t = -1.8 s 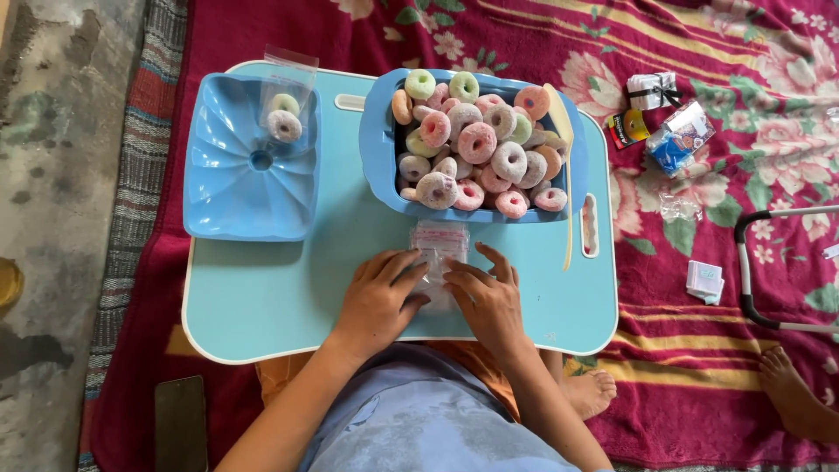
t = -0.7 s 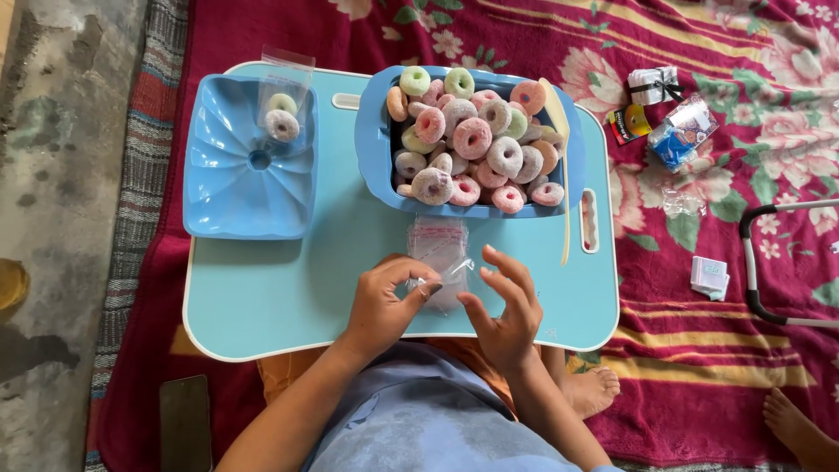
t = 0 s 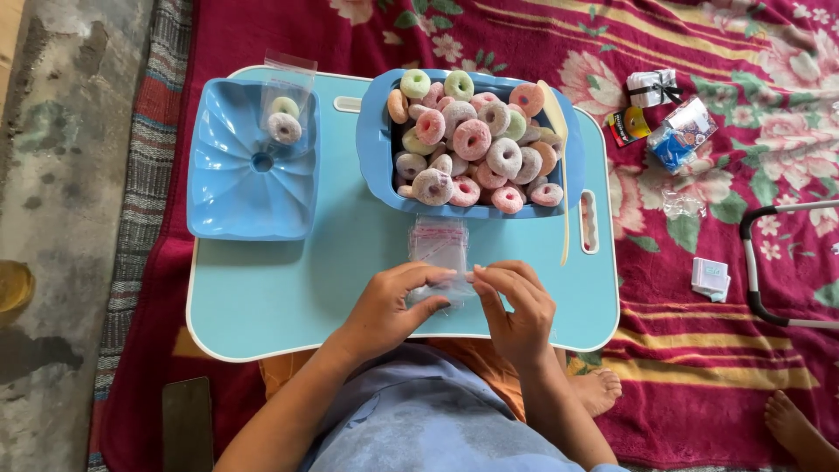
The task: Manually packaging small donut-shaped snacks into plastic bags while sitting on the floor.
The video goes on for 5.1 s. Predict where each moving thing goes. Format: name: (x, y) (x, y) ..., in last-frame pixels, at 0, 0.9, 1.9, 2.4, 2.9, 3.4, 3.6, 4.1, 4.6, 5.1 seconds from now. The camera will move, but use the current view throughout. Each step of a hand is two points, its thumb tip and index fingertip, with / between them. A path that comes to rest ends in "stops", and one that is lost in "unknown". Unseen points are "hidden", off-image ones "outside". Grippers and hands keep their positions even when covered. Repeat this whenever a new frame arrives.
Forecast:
pale purple donut snack: (433, 187) (433, 187) (433, 187) (433, 187) (428, 184) (432, 237) (432, 245) (424, 259) stops
small clear zip bag: (448, 287) (446, 284) (444, 296) (426, 287) (405, 263) (418, 246) (420, 251) (425, 260) (428, 251) (430, 249)
left hand: (447, 298)/(453, 280) (442, 287)/(455, 273) (440, 286)/(447, 289) (431, 275)/(433, 273) (419, 263)/(418, 258) (422, 264)/(423, 259) (430, 266)/(429, 254) (438, 278)/(434, 252) (441, 254)/(440, 233) (445, 267)/(440, 225)
right hand: (477, 276)/(472, 267) (446, 293)/(487, 234) (451, 292)/(460, 263) (504, 222)/(505, 211) (433, 187)/(444, 159) (445, 233)/(448, 221) (446, 240)/(447, 231) (437, 256)/(429, 243) (440, 261)/(435, 242) (441, 245)/(442, 247)

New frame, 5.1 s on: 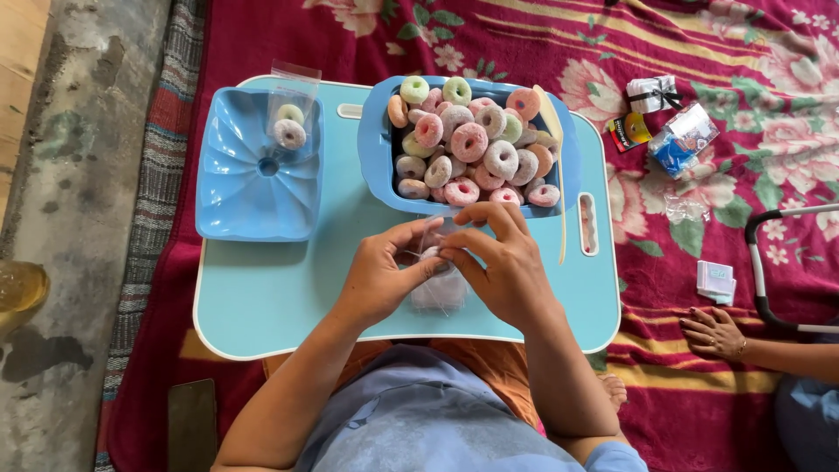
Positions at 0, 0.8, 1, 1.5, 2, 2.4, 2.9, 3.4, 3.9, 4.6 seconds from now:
pale purple donut snack: (434, 258) (295, 153) (354, 202) (438, 253) (445, 259) (449, 258) (450, 273) (454, 273) (455, 277) (436, 272)
small clear zip bag: (434, 249) (286, 138) (350, 193) (437, 244) (448, 245) (450, 247) (451, 263) (456, 262) (452, 271) (440, 262)
left hand: (449, 266)/(443, 225) (297, 146)/(282, 120) (359, 196)/(351, 172) (446, 260)/(434, 215) (437, 242)/(436, 239) (439, 244)/(437, 242) (441, 252)/(438, 247) (441, 249)/(454, 248) (443, 262)/(433, 208) (416, 247)/(375, 178)
right hand: (444, 245)/(445, 246) (418, 289)/(414, 271) (429, 272)/(423, 259) (462, 240)/(452, 237) (471, 243)/(465, 235) (471, 244)/(468, 241) (486, 245)/(489, 253) (492, 245)/(484, 233) (453, 262)/(497, 205) (562, 239)/(544, 244)

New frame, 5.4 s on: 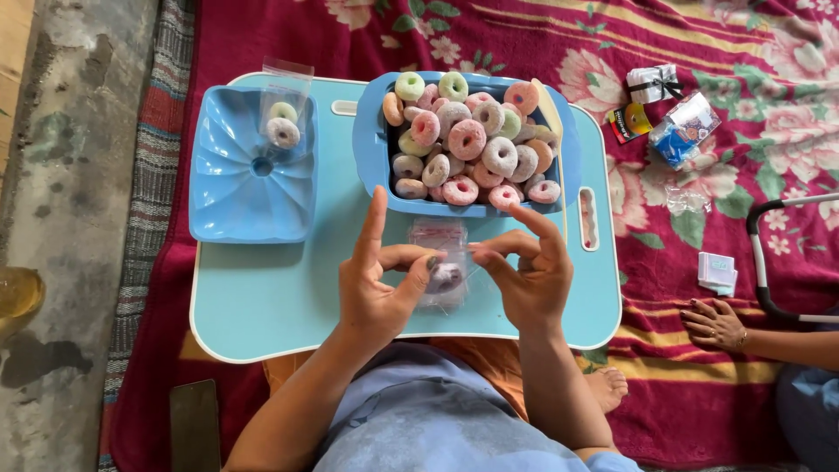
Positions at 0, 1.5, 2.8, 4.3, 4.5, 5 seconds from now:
pale purple donut snack: (444, 277) (450, 283) (477, 282) (242, 111) stops
small clear zip bag: (447, 269) (450, 279) (481, 268) (241, 91) (245, 90) (236, 87)
left hand: (429, 262)/(378, 189) (466, 269)/(466, 265) (383, 229)/(401, 267) (218, 85)/(220, 82) (223, 84)/(224, 77) (217, 93)/(211, 67)
right hand: (471, 255)/(510, 205) (465, 266)/(462, 271) (509, 247)/(502, 258) (425, 298)/(422, 279) (425, 296)/(422, 277) (428, 291)/(425, 272)

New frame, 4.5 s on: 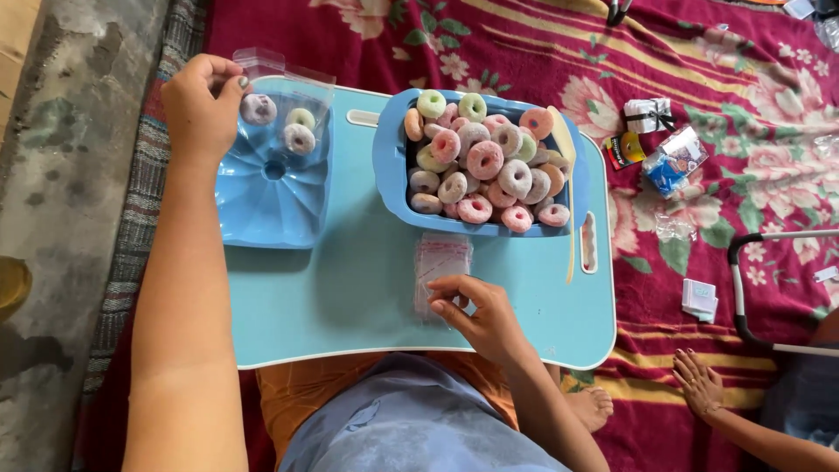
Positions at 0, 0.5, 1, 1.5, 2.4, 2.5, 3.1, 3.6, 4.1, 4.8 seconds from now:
small clear zip bag: hidden hidden (441, 276) (444, 275) (451, 292) (450, 292) (454, 293) (454, 292) (453, 296) (440, 289)
left hand: (238, 82)/(239, 75) (229, 90)/(226, 64) (363, 208)/(361, 221) (439, 285)/(436, 281) (449, 283)/(456, 284) (441, 278)/(451, 284) (448, 289)/(458, 292) (448, 287)/(456, 289) (450, 284)/(460, 286) (440, 272)/(447, 275)
right hand: (431, 308)/(429, 289) (433, 304)/(431, 283) (472, 272)/(470, 261) (474, 267)/(473, 261) (471, 282)/(487, 251) (469, 283)/(508, 247) (455, 293)/(516, 245) (464, 291)/(506, 242) (468, 287)/(498, 243) (512, 225)/(514, 204)

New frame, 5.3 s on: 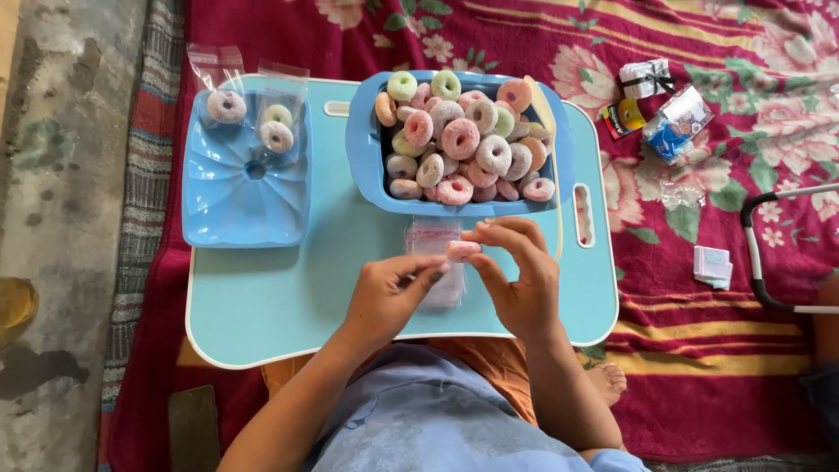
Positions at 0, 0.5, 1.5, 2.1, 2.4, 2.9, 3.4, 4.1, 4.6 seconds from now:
pink donut snack: (463, 249) (467, 271) (465, 260) (447, 265) (439, 272) (434, 273) (430, 278) (430, 279) (434, 270)
small clear zip bag: (442, 279) (440, 283) (441, 269) (434, 268) (439, 263) (440, 259) (436, 262) (436, 263) (442, 252)
left hand: (442, 271)/(447, 262) (441, 270)/(448, 274) (449, 277)/(445, 266) (460, 288)/(455, 255) (457, 282)/(450, 253) (453, 289)/(445, 243) (451, 289)/(447, 255) (454, 285)/(450, 255) (451, 275)/(437, 229)
right hand: (469, 254)/(474, 225) (476, 269)/(466, 246) (471, 261)/(464, 237) (448, 278)/(450, 251) (434, 287)/(444, 261) (445, 266)/(445, 261) (444, 269)/(447, 271) (446, 266)/(445, 270) (466, 249)/(456, 235)

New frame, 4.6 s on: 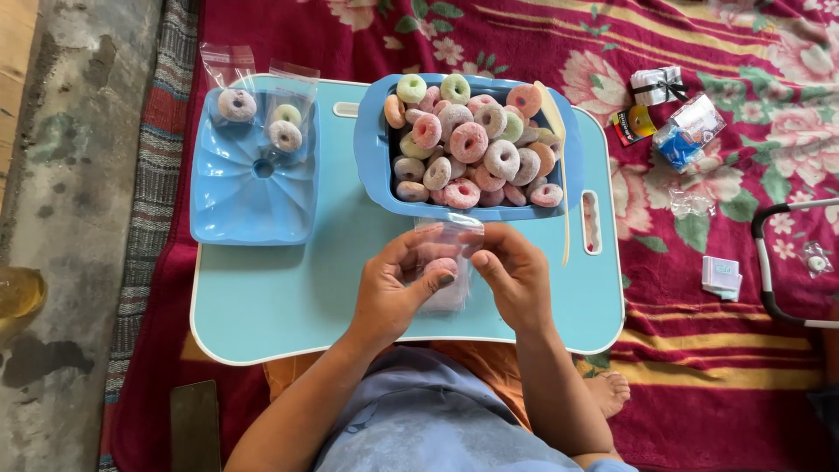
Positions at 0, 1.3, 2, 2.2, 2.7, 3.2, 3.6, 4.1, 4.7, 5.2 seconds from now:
left hand: (457, 277)/(444, 230) (429, 256)/(429, 260) stops
right hand: (473, 251)/(463, 237) (480, 241)/(468, 257) (480, 242)/(469, 251) stops

